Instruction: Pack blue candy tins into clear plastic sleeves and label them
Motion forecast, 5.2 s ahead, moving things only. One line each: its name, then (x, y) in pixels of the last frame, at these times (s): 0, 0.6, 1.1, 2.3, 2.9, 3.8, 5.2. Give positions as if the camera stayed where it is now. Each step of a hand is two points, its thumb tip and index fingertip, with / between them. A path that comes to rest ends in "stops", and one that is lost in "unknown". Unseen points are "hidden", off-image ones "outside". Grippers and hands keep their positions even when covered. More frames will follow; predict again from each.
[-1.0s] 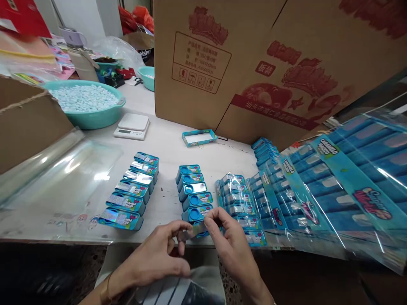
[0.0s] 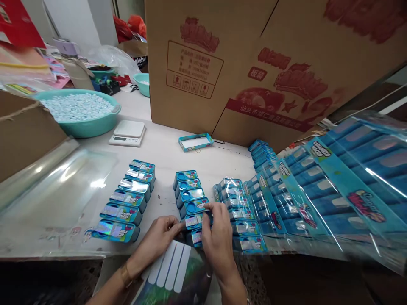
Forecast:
holographic sticker sheets: (175, 275) outside outside (175, 253) outside outside (180, 233)
holographic sticker strip: hidden (184, 298) (196, 300) (190, 205) (194, 212) stops
holographic sticker strip: hidden hidden hidden hidden hidden (199, 295) (185, 193)
left hand: (187, 222)/(179, 236) (181, 281)/(182, 276) (168, 252)/(177, 242) (185, 204)/(179, 219) (179, 257)/(174, 264) (173, 265)/(172, 259) (179, 192)/(171, 207)
right hand: (208, 213)/(204, 208) (192, 297)/(183, 284) (208, 275)/(203, 283) (201, 200)/(199, 200) (196, 295)/(190, 276) (212, 304)/outside (195, 189)/(193, 193)

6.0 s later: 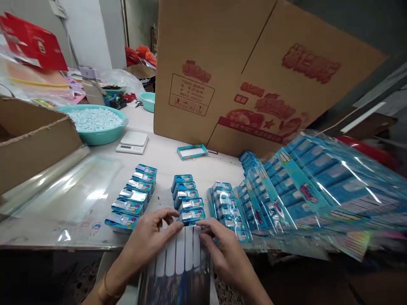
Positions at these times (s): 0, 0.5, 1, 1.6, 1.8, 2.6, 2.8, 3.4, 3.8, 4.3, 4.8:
holographic sticker sheets: (177, 267) (194, 294) (186, 283) (184, 266) (174, 270) (178, 219) (178, 216) (178, 217) (178, 229) (182, 261) (194, 269)
holographic sticker strip: hidden hidden (195, 238) (204, 225) (202, 213) (183, 185) (181, 185) (181, 186) (182, 186) (182, 186) hidden
left hand: (182, 221)/(180, 219) (195, 236)/(186, 257) (187, 229)/(180, 249) (181, 220)/(181, 229) (183, 230)/(186, 209) (176, 183)/(173, 196) (176, 182)/(172, 196) (175, 184)/(173, 195) (171, 192)/(172, 202) (175, 198)/(178, 201) (178, 206)/(177, 196)
right hand: (204, 234)/(195, 227) (208, 255)/(198, 242) (201, 240)/(198, 242) (214, 229)/(209, 233) (212, 205)/(213, 215) (190, 177)/(190, 182) (189, 178)/(189, 183) (190, 180)/(188, 184) (190, 182)/(186, 181) (198, 262)/(201, 231) (208, 291)/(215, 267)

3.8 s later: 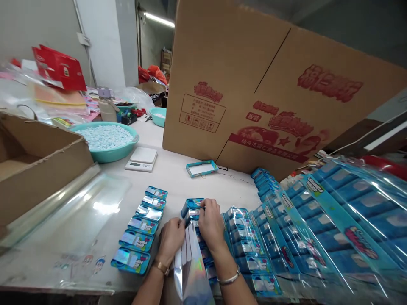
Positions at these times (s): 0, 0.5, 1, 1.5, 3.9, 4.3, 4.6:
holographic sticker sheets: (191, 269) outside outside outside outside outside outside
left hand: (182, 220)/(183, 231) (193, 240)/(194, 241) (199, 255)/(195, 235) outside outside (210, 301)/outside (211, 294)/outside
right hand: (203, 210)/(199, 207) outside/(225, 288) outside outside outside outside outside

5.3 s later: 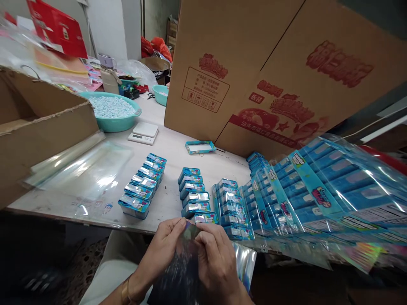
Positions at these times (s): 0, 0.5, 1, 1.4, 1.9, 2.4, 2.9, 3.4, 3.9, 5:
holographic sticker sheets: (181, 269) (183, 271) (187, 269) (185, 270) (148, 233) (116, 202) (89, 175) stops
holographic sticker strip: hidden hidden hidden (195, 225) (213, 226) (194, 179) (192, 165) (185, 168) (186, 170) (196, 172)
left hand: (191, 218)/(190, 237) (193, 220)/(193, 236) (193, 219)/(198, 232) (195, 222)/(192, 238) unknown
right hand: (202, 238)/(194, 236) (200, 238)/(192, 229) (206, 237)/(201, 232) (205, 238)/(195, 228) (224, 216)/(221, 222) (203, 174)/(204, 179) (197, 159)/(198, 165) (193, 167)/(193, 170) (193, 170)/(194, 172) (202, 156)/(202, 153)

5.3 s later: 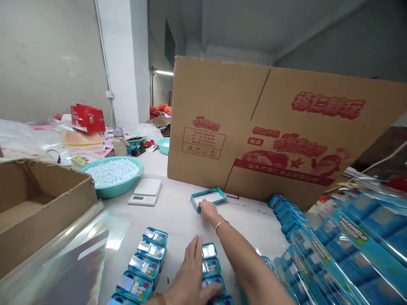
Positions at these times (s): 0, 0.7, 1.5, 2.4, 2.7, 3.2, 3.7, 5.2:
blue candy tin: outside outside outside outside (203, 277) (189, 219) (186, 215) hidden
blue candy tin: (223, 302) (223, 302) outside outside (207, 240) (192, 204) (189, 203) hidden
blue candy tin: (215, 286) (215, 286) (217, 304) outside (210, 223) (193, 199) (191, 199) hidden
blue candy tin: (211, 267) (211, 267) (211, 281) (217, 283) (211, 207) (194, 196) (192, 196) hidden
blue candy tin: (209, 251) (208, 256) (207, 262) (213, 261) (212, 195) (195, 193) (194, 193) hidden
blue candy tin: (201, 250) (201, 250) (201, 250) (201, 250) (201, 250) (201, 250) (201, 250) (183, 241)
blue cardboard display tray: (208, 198) (183, 235) (183, 239) (183, 239) (183, 239) (183, 239) (183, 239) hidden
left hand: (215, 285)/(199, 240) (182, 272)/(174, 260) (189, 287)/(191, 263) (196, 296)/(201, 267) (195, 209)/(208, 203) (187, 193)/(200, 199) (187, 196)/(194, 200) unknown
right hand: (200, 208)/(199, 207) (186, 247)/(192, 252) (251, 277)/(229, 260) (247, 300)/(221, 266) (229, 220)/(206, 208) unknown

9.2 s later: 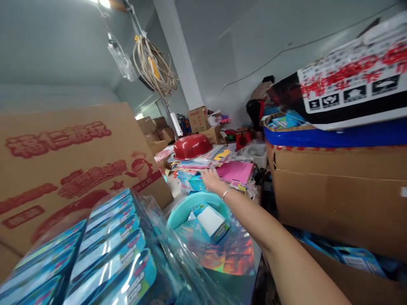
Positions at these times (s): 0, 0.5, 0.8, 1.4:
blue cardboard display tray: (196, 182) outside hidden hidden

